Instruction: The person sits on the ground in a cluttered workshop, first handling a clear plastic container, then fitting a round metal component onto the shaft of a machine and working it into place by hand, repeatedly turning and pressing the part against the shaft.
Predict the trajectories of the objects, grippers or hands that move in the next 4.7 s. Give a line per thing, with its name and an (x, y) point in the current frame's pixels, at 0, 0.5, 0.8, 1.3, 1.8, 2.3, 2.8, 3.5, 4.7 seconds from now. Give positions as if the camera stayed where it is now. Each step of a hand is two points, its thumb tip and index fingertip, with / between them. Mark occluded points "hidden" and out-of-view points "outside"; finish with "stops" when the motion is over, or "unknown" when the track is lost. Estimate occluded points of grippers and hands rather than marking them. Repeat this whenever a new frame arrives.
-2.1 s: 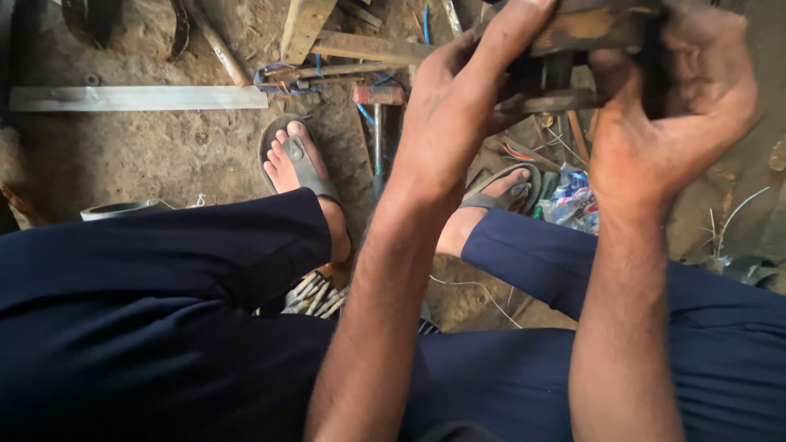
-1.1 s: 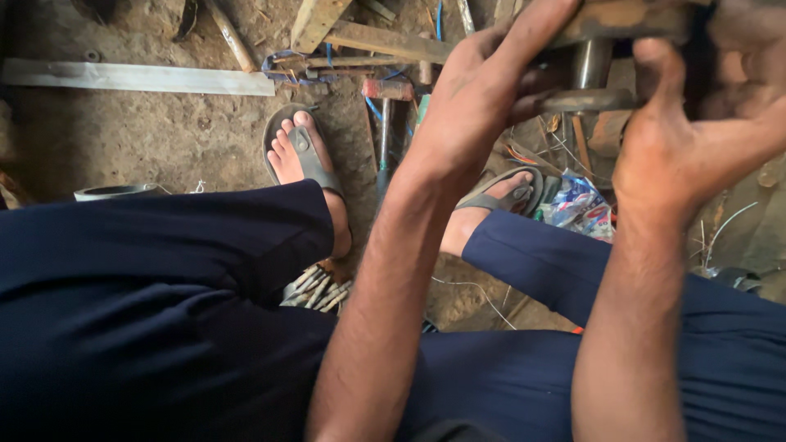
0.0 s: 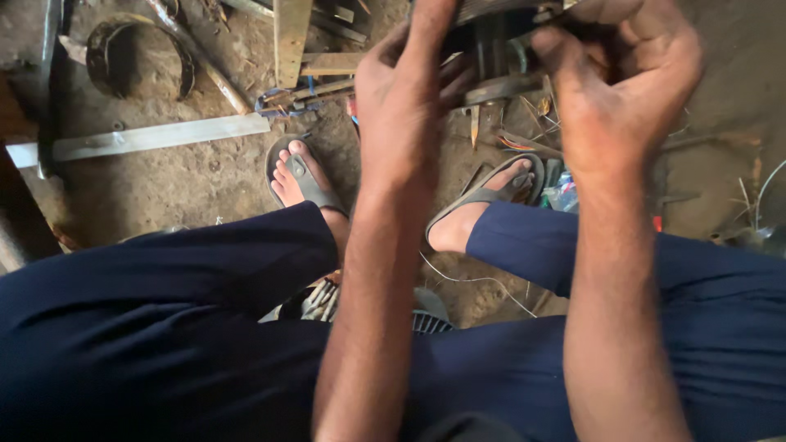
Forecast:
round metal end fitting with shaft and flange: (494, 25) (489, 18) outside (486, 11) (467, 48) (462, 42) (449, 42) (445, 36) (463, 56)
left hand: outside/(453, 16) outside/(452, 5) outside/(452, 3) outside/(446, 1) outside/(416, 21) (390, 1)/(413, 17) outside outside (390, 27)/(421, 14)
right hand: (543, 33)/(593, 13) (537, 32)/(587, 11) (533, 19)/(563, 7) (528, 27)/(567, 8) (553, 56)/(573, 64) (422, 194)/(430, 192) (422, 173)/(424, 167) (543, 47)/(546, 44) (519, 83)/(537, 69)

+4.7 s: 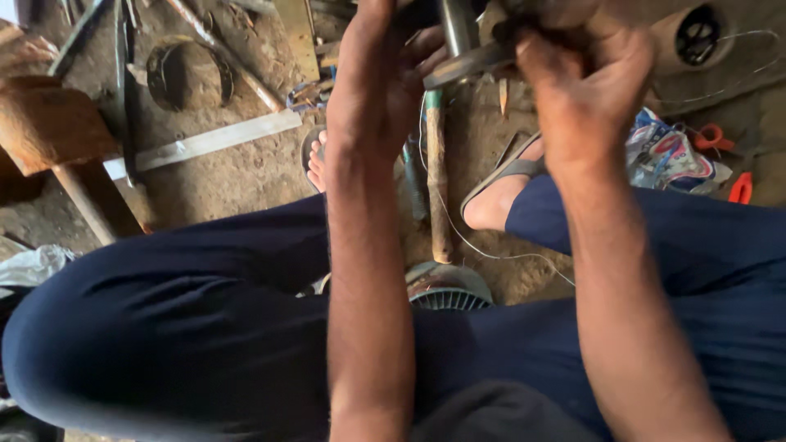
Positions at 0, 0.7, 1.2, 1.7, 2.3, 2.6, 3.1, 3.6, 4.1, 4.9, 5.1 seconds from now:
round metal end fitting with shaft and flange: (454, 17) outside outside outside outside outside outside outside stops
left hand: (371, 2)/outside (359, 15)/outside outside outside (363, 5)/outside (370, 7)/outside (374, 10)/outside (489, 19)/outside outside (417, 7)/outside (437, 6)/outside
right hand: (521, 36)/(537, 17) (484, 18)/(512, 18) (486, 9)/outside outside (474, 14)/outside (475, 0)/outside (489, 4)/outside (469, 12)/outside (477, 5)/outside (495, 6)/outside (493, 7)/outside

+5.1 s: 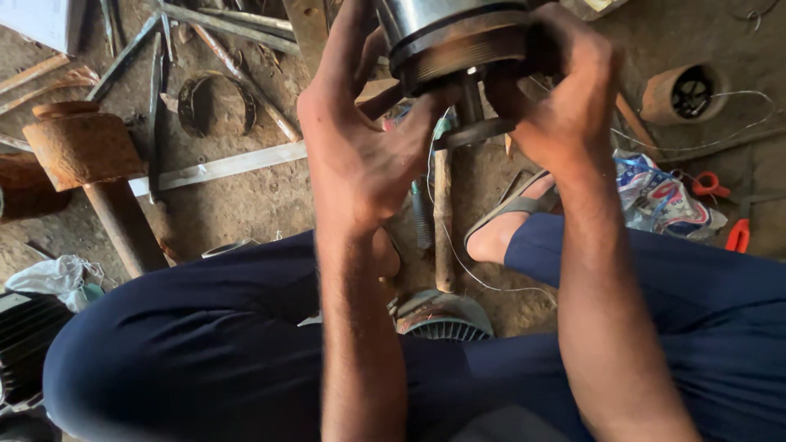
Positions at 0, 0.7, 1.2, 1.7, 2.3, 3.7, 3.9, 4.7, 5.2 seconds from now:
left hand: (446, 86)/outside (452, 89)/outside (387, 73)/(325, 8) (343, 81)/(376, 80) (419, 97)/(431, 107) (489, 118)/(502, 115) (491, 121)/(501, 117) (482, 122)/(487, 124) (483, 117)/(493, 114)
right hand: (498, 76)/(506, 54) (482, 68)/(504, 49) (562, 71)/(580, 39) (525, 178)/(532, 169) (523, 174)/(521, 164) (519, 157)/(528, 138) (505, 172)/(521, 147) (492, 176)/(509, 154) (502, 169)/(507, 161)

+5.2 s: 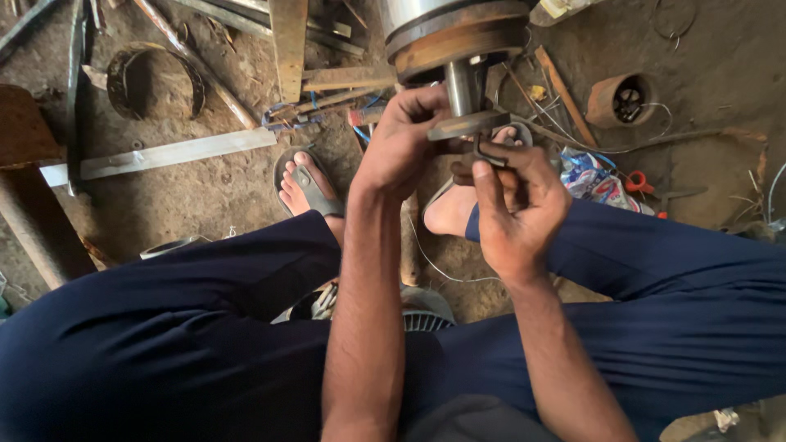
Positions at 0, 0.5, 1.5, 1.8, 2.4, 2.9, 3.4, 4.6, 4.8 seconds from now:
left hand: (459, 111)/(468, 109) (457, 113)/(469, 107) (463, 110)/(476, 100) (467, 101)/(476, 92) (462, 98)/(478, 91) (472, 102)/(480, 94) (466, 100)/(471, 87) (397, 46)/(442, 49) (393, 53)/(440, 54)
right hand: (479, 163)/(484, 155) (483, 159)/(488, 149) (506, 155)/(500, 139) (486, 159)/(509, 132) (489, 150)/(479, 143) (510, 148)/(495, 152) (508, 149)/(488, 156) (507, 146)/(497, 134) (509, 143)/(496, 145)

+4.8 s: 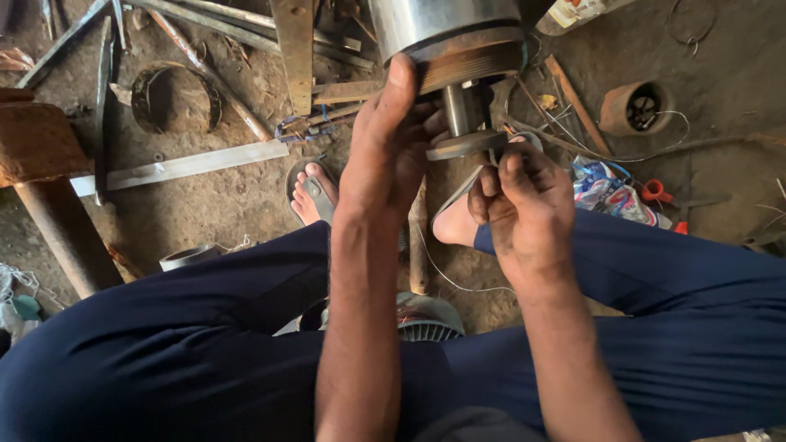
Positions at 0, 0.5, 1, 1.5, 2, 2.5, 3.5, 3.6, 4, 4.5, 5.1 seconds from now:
round metal end fitting with shaft and flange: (457, 71) (456, 71) (460, 66) (455, 67) (448, 68) (448, 65) (444, 68) (441, 68) stops
L-shaped hex key: (493, 155) (497, 153) (493, 149) (490, 150) (484, 145) (479, 154) (476, 157) (480, 161) (476, 160) stops
left hand: (392, 76)/(443, 71) (391, 79)/(442, 66) (424, 66)/(439, 76) (409, 67)/(441, 66) (421, 95)/(464, 85) (455, 117)/(468, 111) (450, 113)/(466, 106) (456, 115)/(465, 105) (455, 118)/(463, 106) (457, 124)/(466, 109) (449, 118)/(462, 112)
right hand: (512, 159)/(499, 160) (517, 154)/(506, 149) (506, 157)/(490, 152) (511, 152)/(498, 159) (511, 152)/(481, 164) (498, 151)/(476, 160) (488, 164)/(463, 172) (507, 165)/(461, 168) (504, 164)/(486, 177) (511, 158)/(472, 170) (504, 163)/(472, 174)

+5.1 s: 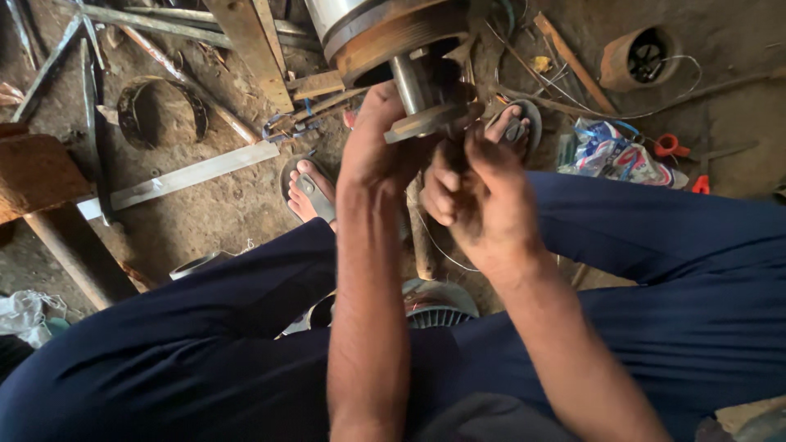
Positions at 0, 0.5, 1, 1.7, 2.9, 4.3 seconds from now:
round metal end fitting with shaft and flange: (403, 44) (407, 43) (406, 39) (401, 34) (405, 37) (386, 166)
left hand: (424, 94)/(437, 86) (423, 99)/(433, 84) (430, 86)/(435, 76) (428, 85)/(437, 72) (355, 18)/(410, 6) (336, 141)/(352, 115)
right hand: (484, 136)/(452, 153) (448, 154)/(459, 159) (486, 132)/(463, 189) (474, 129)/(455, 145) (456, 138)/(444, 151) (436, 200)/(439, 189)

